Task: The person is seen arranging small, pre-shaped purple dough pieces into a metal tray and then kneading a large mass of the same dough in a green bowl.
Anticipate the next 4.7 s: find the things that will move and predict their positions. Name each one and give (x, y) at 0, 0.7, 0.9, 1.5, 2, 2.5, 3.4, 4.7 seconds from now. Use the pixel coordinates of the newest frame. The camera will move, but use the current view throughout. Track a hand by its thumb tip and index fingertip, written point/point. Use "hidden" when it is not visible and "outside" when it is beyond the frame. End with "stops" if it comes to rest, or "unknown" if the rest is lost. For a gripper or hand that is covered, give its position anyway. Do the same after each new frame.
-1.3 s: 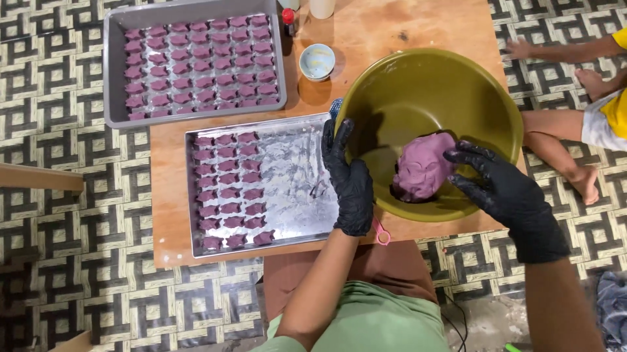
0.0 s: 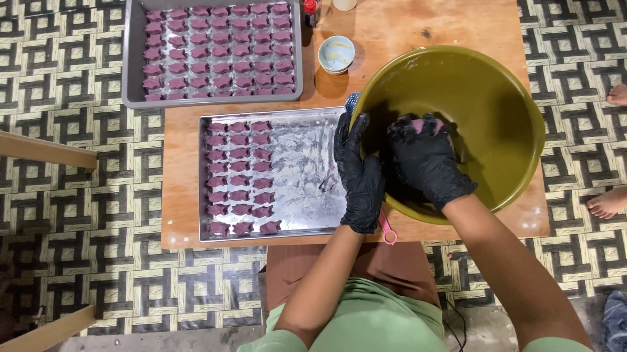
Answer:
large purple dough lump: (419, 149) (416, 158) (412, 157) (410, 153) (421, 154) (413, 174) (399, 162) (403, 140)
left hand: (371, 151)/(363, 115) (365, 159)/(360, 117) (372, 154)/(364, 115) (371, 155)/(364, 112) (366, 165)/(362, 115) (359, 156)/(354, 117) (365, 149)/(358, 116) (367, 150)/(359, 116)
right hand: (390, 150)/(397, 124) (437, 145)/(441, 120) (402, 146)/(422, 120) (396, 189)/(391, 162) (447, 138)/(447, 120) (393, 177)/(389, 172) (379, 153)/(385, 133) (406, 106)/(410, 91)

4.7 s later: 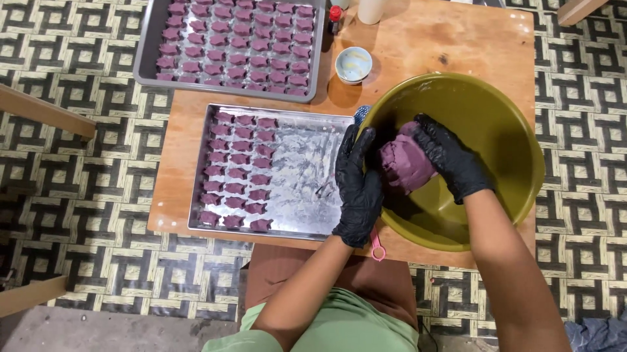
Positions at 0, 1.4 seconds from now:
large purple dough lump: (408, 160) (412, 174)
right hand: (417, 128)/(422, 114) (428, 131)/(420, 136)

